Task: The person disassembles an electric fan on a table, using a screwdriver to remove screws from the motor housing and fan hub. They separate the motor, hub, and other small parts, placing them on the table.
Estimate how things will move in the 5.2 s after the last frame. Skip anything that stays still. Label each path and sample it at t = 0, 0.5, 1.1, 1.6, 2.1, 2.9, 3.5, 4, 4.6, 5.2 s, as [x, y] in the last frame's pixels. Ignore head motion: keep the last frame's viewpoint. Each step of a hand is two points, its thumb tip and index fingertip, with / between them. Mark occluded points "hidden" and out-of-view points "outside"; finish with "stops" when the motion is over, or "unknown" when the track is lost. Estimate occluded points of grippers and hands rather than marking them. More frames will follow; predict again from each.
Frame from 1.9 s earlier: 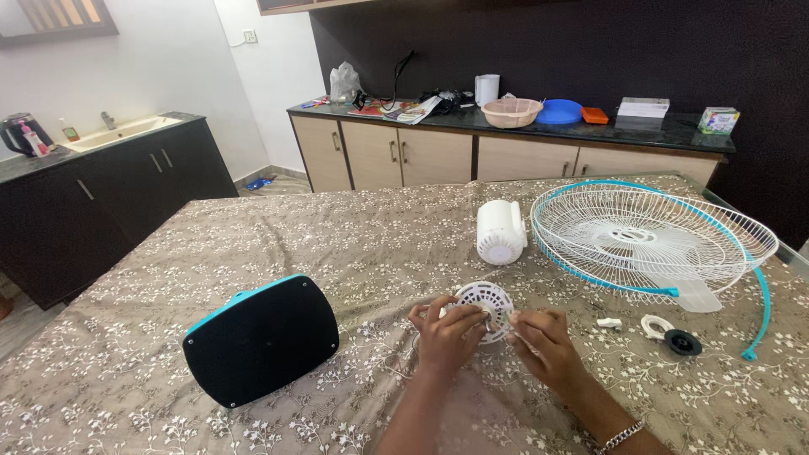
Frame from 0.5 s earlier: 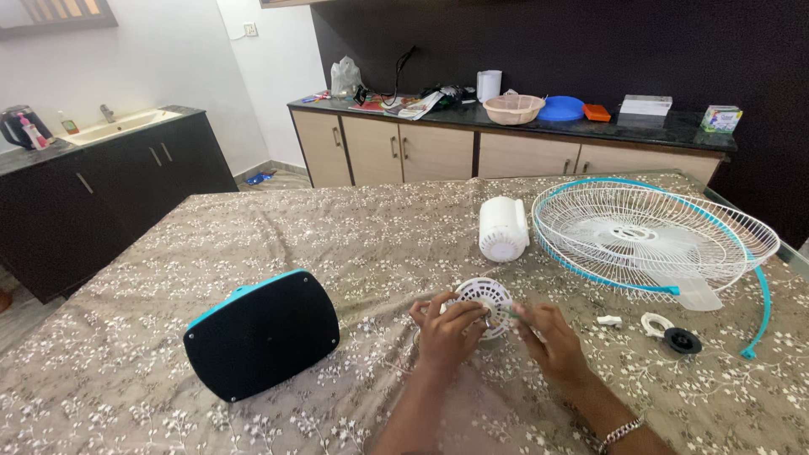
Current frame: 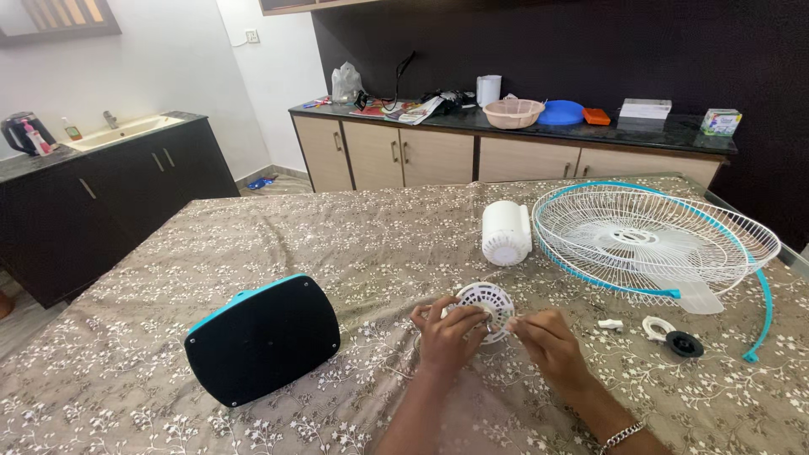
green-handled screwdriver: [518, 325] [520, 325] [520, 324] [519, 327] [528, 319] [518, 326] [550, 313] [537, 320] [543, 321] [533, 324]
right hand: [513, 339]/[509, 322] [515, 341]/[513, 323] [513, 338]/[511, 325] [515, 334]/[520, 317] [502, 342]/[525, 296] [501, 325]/[508, 291] [544, 310]/[530, 301] [524, 318]/[519, 308] [530, 321]/[528, 313] [526, 329]/[532, 318]

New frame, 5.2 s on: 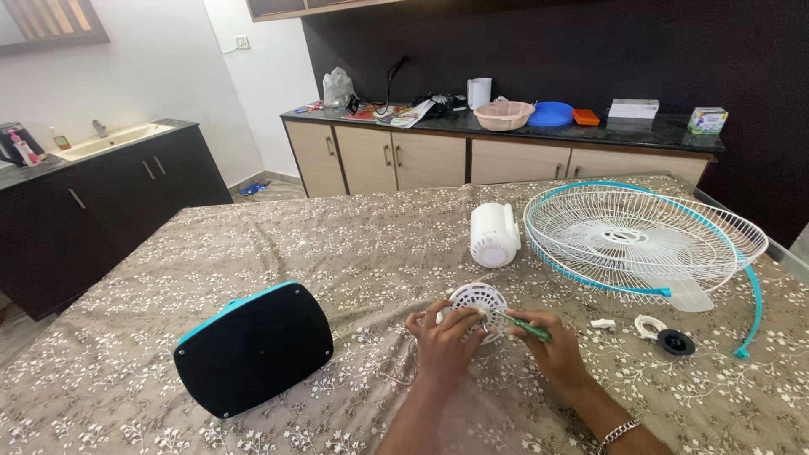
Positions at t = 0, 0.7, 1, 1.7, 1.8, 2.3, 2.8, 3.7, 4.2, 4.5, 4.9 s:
green-handled screwdriver: [527, 327] [524, 324] [526, 327] [519, 322] [518, 323] [514, 325] [504, 324] stops
right hand: [520, 333]/[526, 321] [522, 332]/[523, 316] [517, 335]/[524, 322] [516, 330]/[519, 321] [515, 333]/[521, 325] [511, 335]/[518, 325] [500, 344]/[497, 327] [504, 342]/[504, 331] [501, 343]/[498, 331] [500, 341]/[498, 328] [494, 345]/[499, 331]

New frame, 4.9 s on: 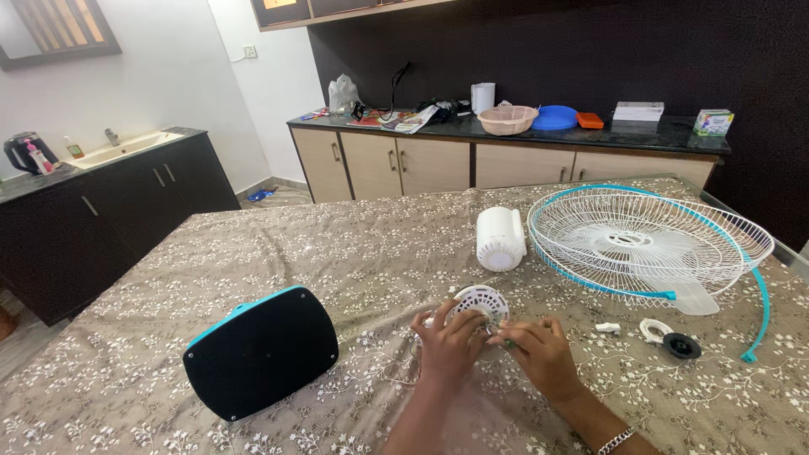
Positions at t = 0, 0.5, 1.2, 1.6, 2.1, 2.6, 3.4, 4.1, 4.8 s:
green-handled screwdriver: [506, 330] [539, 332] [514, 349] [518, 347] [519, 348] [535, 337] [524, 331] [555, 308] [541, 330]
left hand: [488, 335]/[481, 320] [484, 334]/[480, 319] [491, 343]/[482, 328] [498, 360]/[467, 298] [479, 354]/[456, 296] [478, 340]/[451, 295] [477, 342]/[446, 291] stops
right hand: [498, 348]/[503, 333] [524, 321]/[526, 323] [496, 351]/[491, 331] [500, 340]/[498, 327] [503, 341]/[501, 325] [520, 325]/[514, 310] [513, 331]/[512, 303] [534, 325]/[532, 301] [578, 331]/[577, 322]

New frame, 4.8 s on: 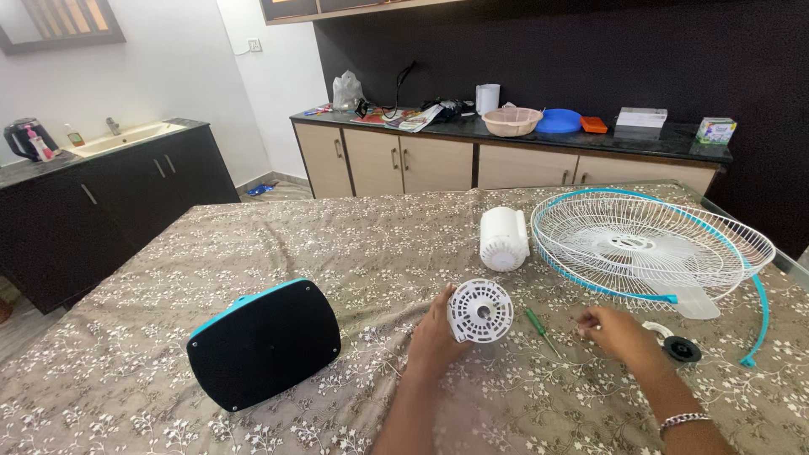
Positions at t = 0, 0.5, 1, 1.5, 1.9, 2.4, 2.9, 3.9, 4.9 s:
green-handled screwdriver: [540, 330] [540, 330] [540, 330] [540, 330] [540, 330] [540, 330] [540, 330] [540, 330] [515, 308]
left hand: [478, 345]/[445, 285] [476, 346]/[448, 285] [479, 345]/[450, 291] [477, 349]/[450, 291] [485, 354]/[459, 295] stops
right hand: [577, 332]/[577, 324] [586, 342]/[584, 333] [578, 320]/[573, 320] [519, 325]/[518, 322] [503, 312]/[497, 309] [492, 307]/[487, 301] [488, 305]/[488, 302] [534, 324]/[544, 320] [509, 312]/[515, 303]

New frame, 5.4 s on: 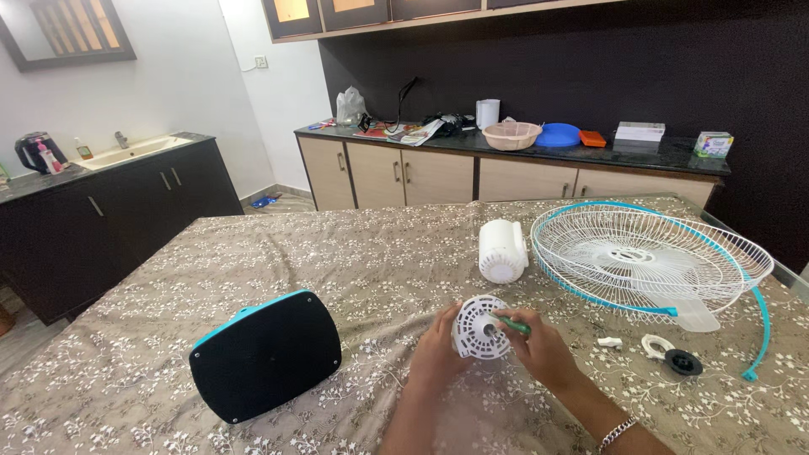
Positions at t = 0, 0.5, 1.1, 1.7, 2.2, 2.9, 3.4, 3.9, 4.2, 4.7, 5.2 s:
green-handled screwdriver: [512, 325] [511, 327] [505, 323] [494, 312] [493, 311] [489, 308] [487, 306] [489, 311] [485, 310] [530, 304] [514, 349]
left hand: [479, 360]/[458, 304] [481, 356]/[459, 304] [481, 356]/[459, 304] [482, 359]/[454, 304] [480, 359]/[453, 306] [477, 359]/[451, 306] [479, 363]/[452, 306] [479, 362]/[457, 305] [478, 358]/[456, 306] [484, 367]/[469, 311] [475, 376]/[478, 318]
right hand: [505, 329]/[513, 314] [503, 333]/[512, 319] [496, 328]/[508, 310] [493, 330]/[488, 309] [489, 327]/[485, 300] [489, 329]/[477, 304] [490, 320]/[475, 294] [487, 329]/[478, 308] [486, 328]/[472, 307] [518, 300]/[514, 301] [501, 359]/[510, 346]

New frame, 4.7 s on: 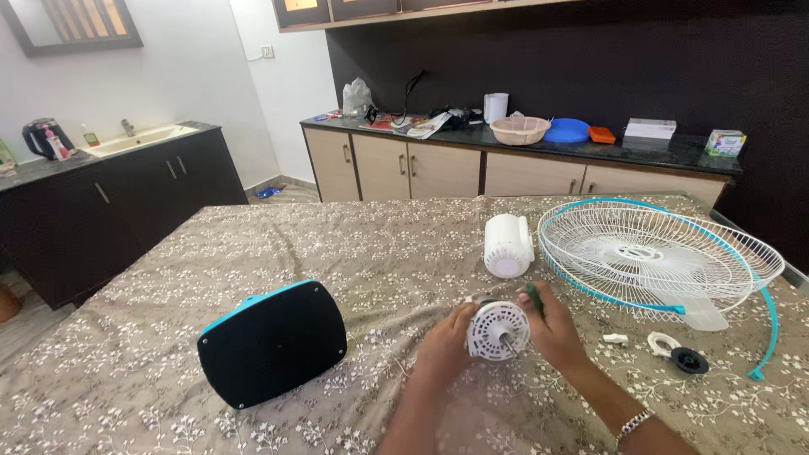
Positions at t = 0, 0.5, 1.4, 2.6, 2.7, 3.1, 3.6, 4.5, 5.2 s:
fan motor with round white vented cover: [497, 331] [497, 335] [489, 318] [480, 315] [482, 315] [491, 319] stops
green-handled screwdriver: [535, 300] [518, 344] [506, 324] [515, 302] [508, 304] [517, 306] [519, 310] [503, 312] [497, 313]
left hand: [488, 362]/[473, 305] [478, 370]/[482, 313] [505, 351]/[482, 308] [476, 327]/[481, 318] [482, 329]/[485, 318] [493, 337]/[500, 324] [492, 337]/[501, 325] [496, 345]/[503, 321] [508, 354]/[503, 328]
right hand: [523, 296]/[519, 296] [505, 354]/[514, 341] [501, 330]/[490, 327] [514, 308]/[518, 299] [508, 309]/[508, 299] [517, 314]/[523, 300] [518, 318]/[523, 303] [507, 327]/[500, 307] [509, 332]/[493, 321]

